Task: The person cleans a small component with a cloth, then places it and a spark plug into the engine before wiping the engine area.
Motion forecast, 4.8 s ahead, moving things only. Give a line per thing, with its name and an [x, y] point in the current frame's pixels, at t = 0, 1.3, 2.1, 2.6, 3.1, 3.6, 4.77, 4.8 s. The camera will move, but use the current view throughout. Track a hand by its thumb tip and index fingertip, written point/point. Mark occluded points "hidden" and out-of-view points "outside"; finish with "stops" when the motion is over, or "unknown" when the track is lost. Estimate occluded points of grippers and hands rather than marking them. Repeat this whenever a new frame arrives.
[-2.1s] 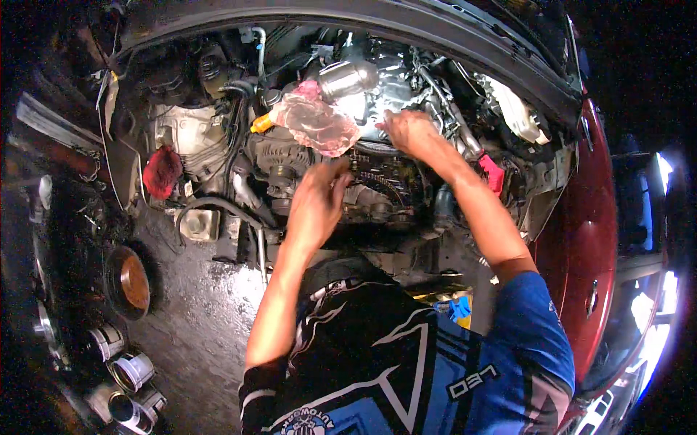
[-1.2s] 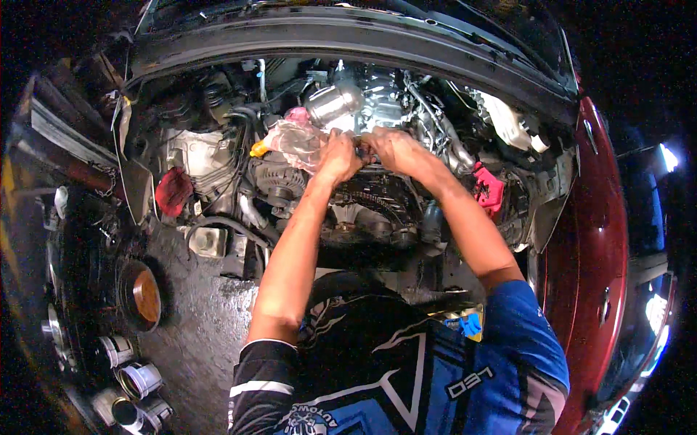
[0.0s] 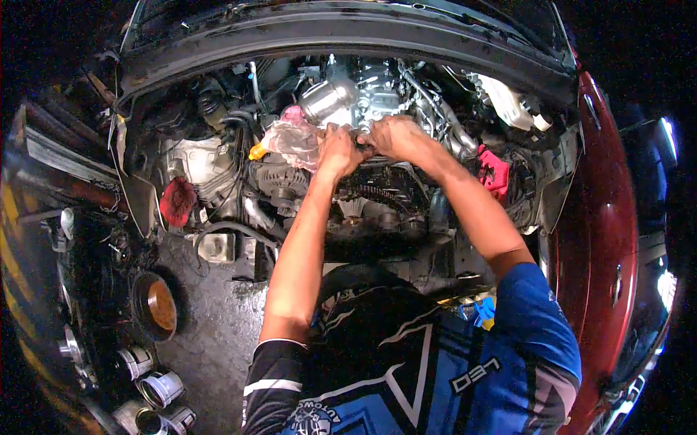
chrome deep socket: hidden hidden [469, 195] [478, 205] [485, 197] stops
left hand: [372, 153]/[351, 137] [369, 154]/[354, 133] [358, 152]/[357, 145] [357, 146]/[353, 143] [353, 151]/[347, 143] [355, 146]/[343, 146] [380, 132]/[363, 136] [389, 134]/[370, 140]
right hand: [368, 136]/[378, 135] [369, 137]/[373, 131] [481, 189]/[470, 193] [489, 202]/[480, 200] [492, 202]/[485, 193] [487, 204]/[481, 192] [481, 203]/[473, 196] [481, 203]/[473, 196]

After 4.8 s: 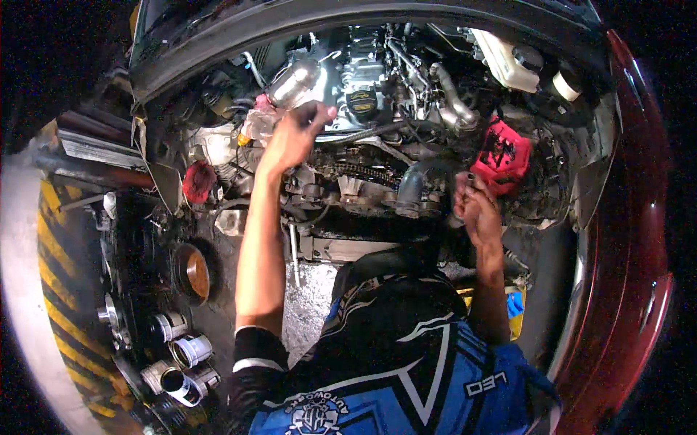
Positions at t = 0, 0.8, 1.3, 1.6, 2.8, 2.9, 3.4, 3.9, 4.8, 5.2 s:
work lamp with silver head and pink wrapped base: [278, 103] [278, 103] [278, 103] [278, 103] [290, 109] [285, 109] [239, 119] [239, 140] [253, 135] [246, 135]
chrome deep socket: [472, 178] [450, 198] [501, 162] [515, 152] [413, 158] [388, 152] [339, 153] [328, 143] [316, 131] [297, 120]
left hand: [333, 112]/[326, 119] [414, 198]/[409, 189] [395, 215]/[391, 204] [378, 214]/[370, 208] [296, 132]/[270, 95] [295, 131]/[268, 91] [239, 136]/[229, 110] [243, 157]/[229, 136] [262, 158]/[240, 132] [262, 160]/[226, 132]
right hand: [470, 185]/[461, 176] [426, 196]/[422, 191] [509, 167]/[512, 164] [515, 155]/[521, 154] [415, 161]/[419, 153] [389, 156]/[392, 150] [339, 154]/[348, 149] [311, 129]/[314, 118] [323, 135]/[321, 127] [303, 114]/[310, 115]

